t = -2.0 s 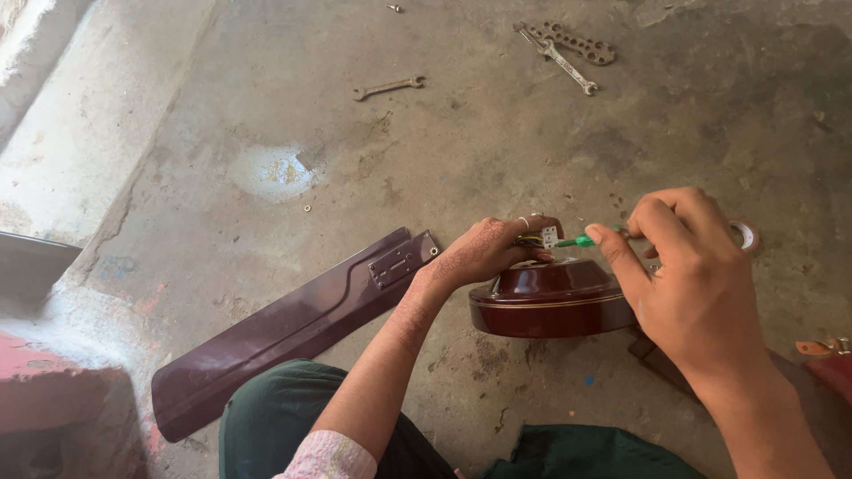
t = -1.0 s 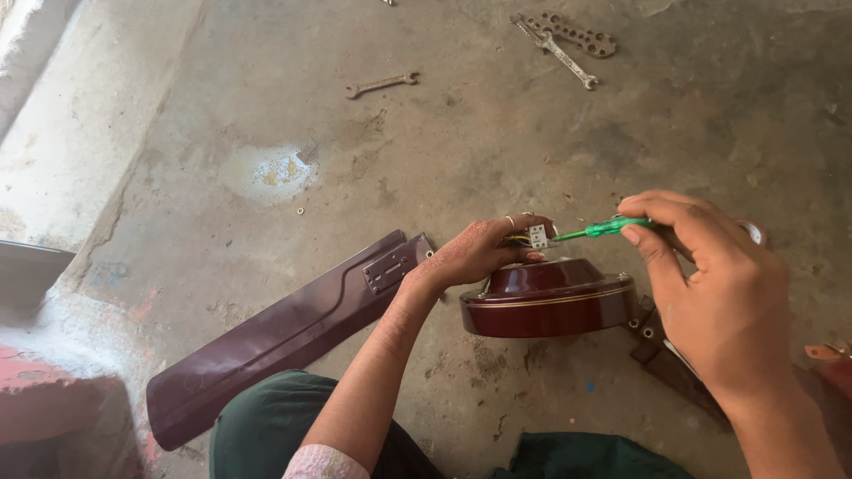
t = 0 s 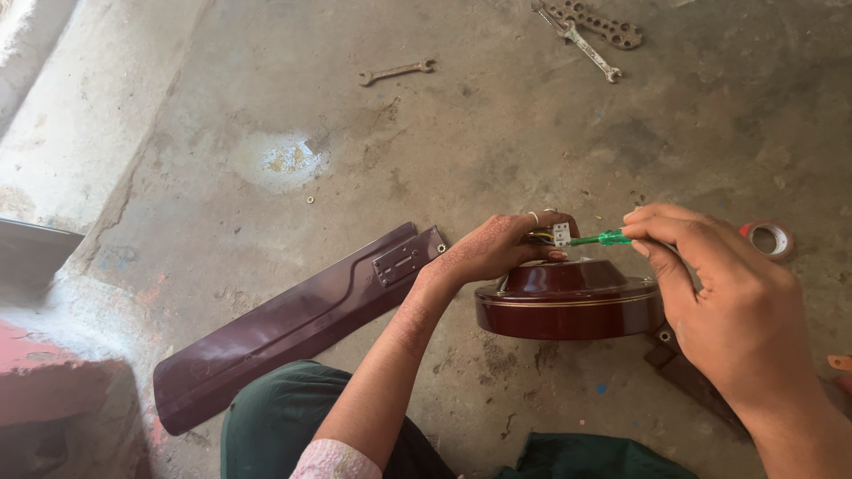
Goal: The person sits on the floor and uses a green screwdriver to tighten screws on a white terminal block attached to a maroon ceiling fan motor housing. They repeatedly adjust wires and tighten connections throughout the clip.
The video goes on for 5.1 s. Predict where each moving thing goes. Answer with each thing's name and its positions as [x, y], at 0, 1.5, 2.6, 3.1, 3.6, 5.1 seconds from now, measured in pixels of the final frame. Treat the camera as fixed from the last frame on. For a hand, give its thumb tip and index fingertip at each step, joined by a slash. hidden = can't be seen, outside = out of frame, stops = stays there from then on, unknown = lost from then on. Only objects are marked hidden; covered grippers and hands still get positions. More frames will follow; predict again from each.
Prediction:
green screwdriver: [618, 237] [620, 242] [619, 229] [616, 230] [616, 233] [642, 246]
right hand: [640, 243]/[640, 223] [606, 251]/[657, 253] [647, 234]/[640, 199] [641, 228]/[633, 208] [648, 232]/[632, 215] [673, 253]/[672, 227]

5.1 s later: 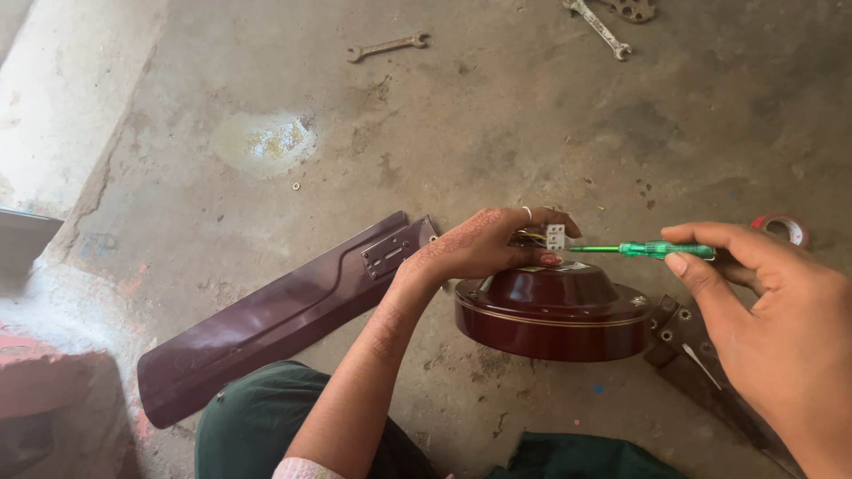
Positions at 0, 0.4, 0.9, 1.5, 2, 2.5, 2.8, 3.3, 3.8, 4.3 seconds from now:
green screwdriver: [644, 249] [641, 249] [627, 261] [619, 256] [595, 258] [615, 262] [616, 262] [608, 266] [643, 287] [622, 272]
maroon ceiling fan motor housing with white terminal block: [554, 311] [553, 315] [558, 311] [568, 309] [572, 316] [574, 318] [575, 319] [576, 320] stops
left hand: [559, 264]/[579, 229] [558, 263]/[579, 232] [558, 260]/[576, 226] [569, 260]/[587, 223] [571, 263]/[593, 224] [570, 262]/[602, 231] stops
right hand: [679, 258]/[678, 228] [674, 254]/[674, 224] [655, 285]/[652, 247] [633, 253]/[639, 254] [664, 270]/[671, 273] [637, 280]/[637, 250] [630, 274]/[645, 256] [662, 269]/[646, 256] [621, 281]/[623, 283] [636, 268]/[645, 276]

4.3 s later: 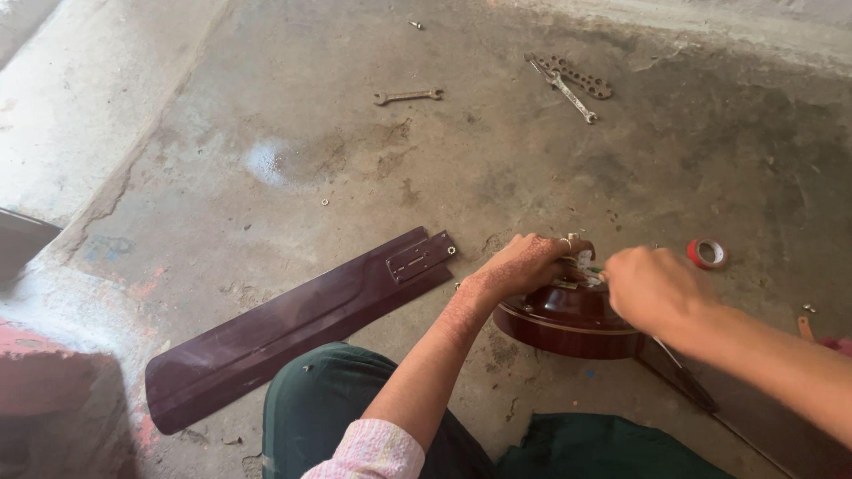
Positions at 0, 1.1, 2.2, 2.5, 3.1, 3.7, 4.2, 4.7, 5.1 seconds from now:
green screwdriver: [602, 277] [607, 265] [589, 259] [587, 263] [588, 275] [619, 280] [588, 279] [625, 289] [603, 274]
left hand: [572, 270]/[589, 246] [562, 263]/[572, 232] [567, 269]/[578, 235] [566, 267]/[583, 239] [567, 271]/[584, 243] [564, 274]/[582, 246] [572, 279]/[584, 249] [562, 277]/[584, 249] [564, 275]/[581, 243]
right hand: [613, 273]/[619, 279] [654, 282]/[615, 259] [625, 264]/[615, 261] [601, 265]/[611, 260] [596, 280]/[601, 298] [600, 274]/[604, 280] [612, 283]/[614, 276] [615, 302]/[608, 277] [649, 298]/[616, 274]

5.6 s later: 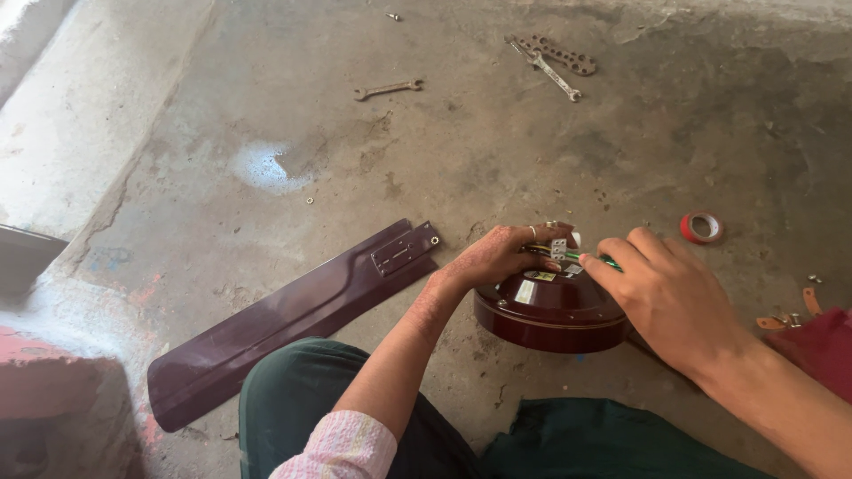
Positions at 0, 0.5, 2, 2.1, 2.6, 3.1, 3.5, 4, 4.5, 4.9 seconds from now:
green screwdriver: [599, 261] [598, 265] [604, 257] [591, 264] [592, 254] [569, 256] [589, 258] [574, 257] [591, 251] [574, 255]
maroon ceiling fan motor housing with white terminal block: [552, 307] [553, 306] [554, 295] [555, 296] [554, 301] [553, 306] [551, 309] [554, 307] [568, 298] [564, 303]
right hand: [623, 282]/[585, 253] [626, 288]/[585, 256] [616, 270]/[610, 255] [619, 282]/[605, 262] [616, 271]/[591, 251] [608, 269]/[605, 266] [606, 273]/[618, 279] [624, 267]/[610, 248] [601, 258]/[602, 250] [619, 261]/[612, 260]

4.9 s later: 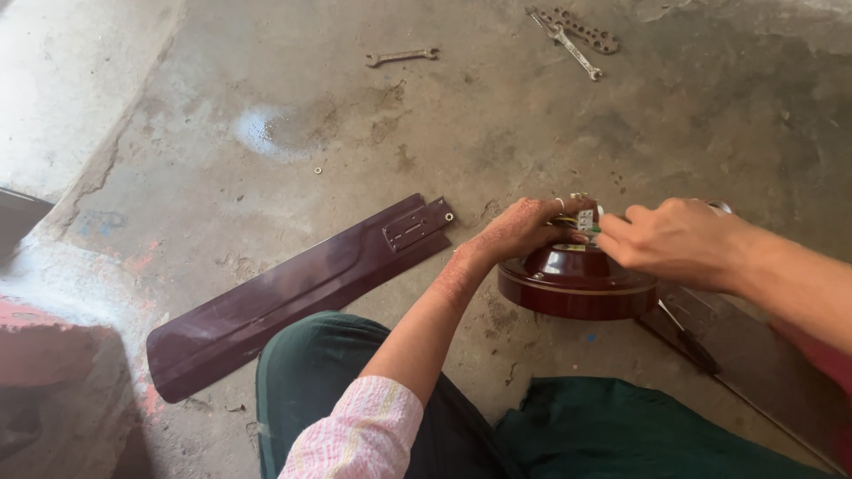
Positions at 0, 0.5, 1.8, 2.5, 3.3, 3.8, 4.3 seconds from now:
green screwdriver: [594, 232] [630, 243] [607, 236] [604, 232] [597, 233] [612, 243] [639, 249]
left hand: [582, 236]/[594, 202] [583, 236]/[597, 200] [581, 233]/[595, 195] [581, 235]/[597, 197] [589, 235]/[600, 198] [593, 249]/[614, 218] [595, 244]/[613, 212]
right hand: [640, 238]/[633, 237] [613, 232]/[614, 249] [651, 246]/[622, 238] [647, 253]/[617, 236] [635, 252]/[608, 228] [624, 254]/[645, 240] [616, 235]/[619, 259]

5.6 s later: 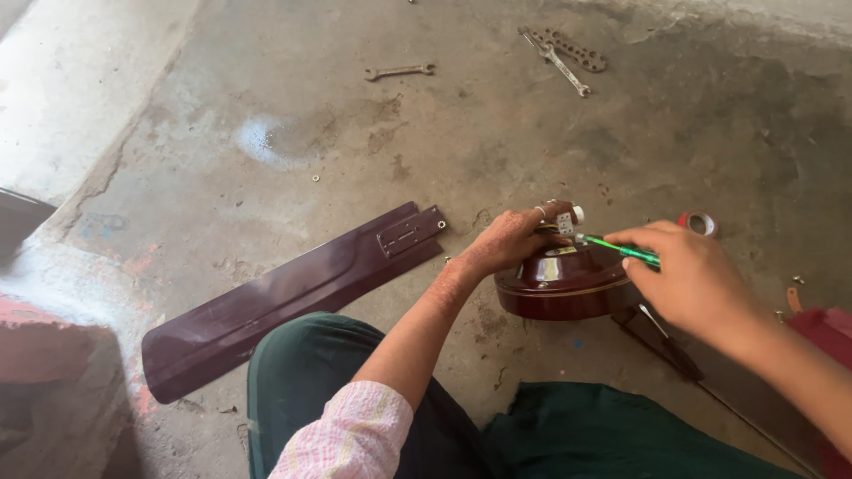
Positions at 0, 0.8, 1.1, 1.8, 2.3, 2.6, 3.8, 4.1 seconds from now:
green screwdriver: [626, 250] [587, 229] [582, 231] [591, 232] [576, 241] [605, 248] [582, 242] [616, 266]
maroon ceiling fan motor housing with white terminal block: [567, 279] [566, 276] [566, 277] [568, 279] [569, 288] [572, 289] stops
left hand: [566, 240]/[573, 205] [565, 236]/[570, 202] [567, 237]/[571, 202] [568, 239]/[573, 207] [572, 244]/[581, 213] [570, 241]/[584, 212] [574, 247]/[588, 216] [577, 249]/[590, 219]
right hand: [631, 262]/[615, 240] [619, 247]/[604, 227] [624, 247]/[599, 226] [608, 228]/[602, 232] [613, 254]/[608, 246] [605, 237]/[612, 247] [611, 255]/[610, 250] [600, 255]/[596, 263]

